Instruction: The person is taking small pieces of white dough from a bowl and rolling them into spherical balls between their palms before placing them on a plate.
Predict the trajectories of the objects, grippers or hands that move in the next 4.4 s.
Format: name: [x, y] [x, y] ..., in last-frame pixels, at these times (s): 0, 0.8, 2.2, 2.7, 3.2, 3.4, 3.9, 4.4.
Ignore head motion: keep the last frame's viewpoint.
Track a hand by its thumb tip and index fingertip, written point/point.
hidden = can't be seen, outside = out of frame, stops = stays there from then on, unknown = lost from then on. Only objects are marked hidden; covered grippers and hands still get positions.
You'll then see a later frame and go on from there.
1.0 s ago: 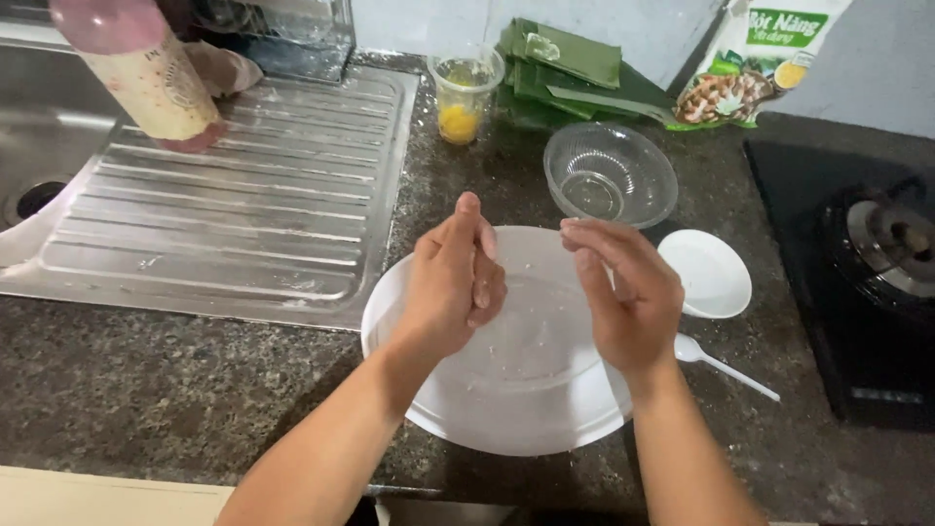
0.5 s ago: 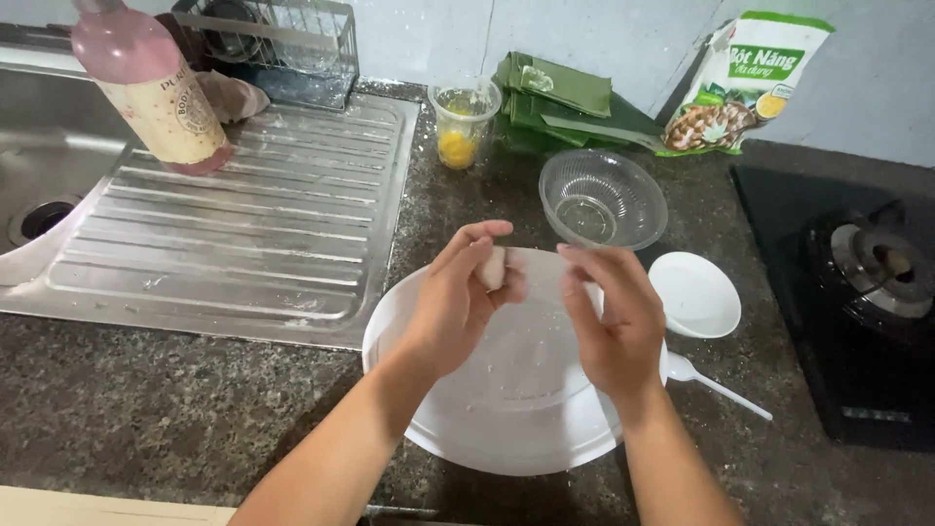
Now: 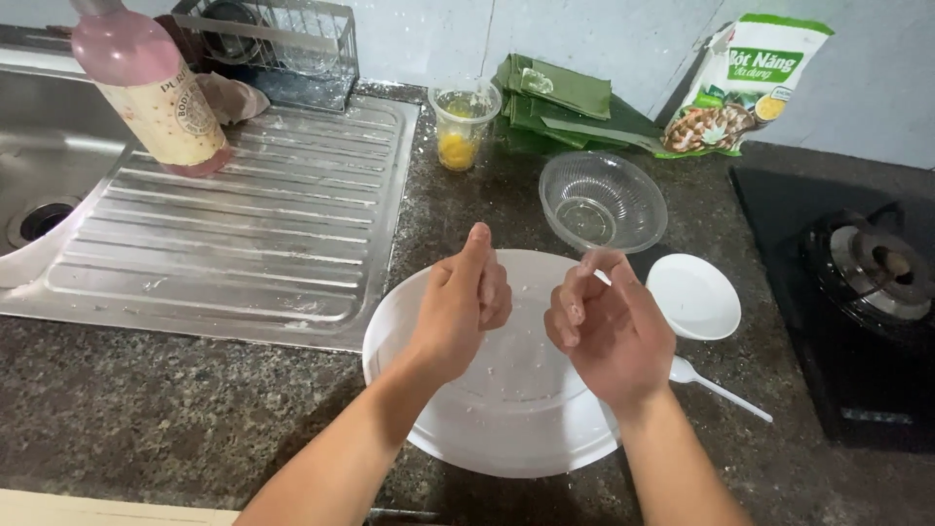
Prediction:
small white dough ball: hidden hidden hidden hidden [474, 281] [501, 305] stops
left hand: [474, 225]/[487, 300] [517, 258]/[561, 242] [547, 294]/[575, 272] [502, 258]/[518, 257] [478, 238]/[503, 226] [516, 272]/[544, 246] [500, 243]/[487, 185] [495, 238]/[535, 206]
right hand: [618, 271]/[584, 268] [526, 321]/[534, 304] [568, 335]/[584, 307] [526, 331]/[529, 329] [555, 311]/[557, 302] [515, 328]/[524, 323] [541, 313]/[548, 290] [507, 318]/[505, 282]

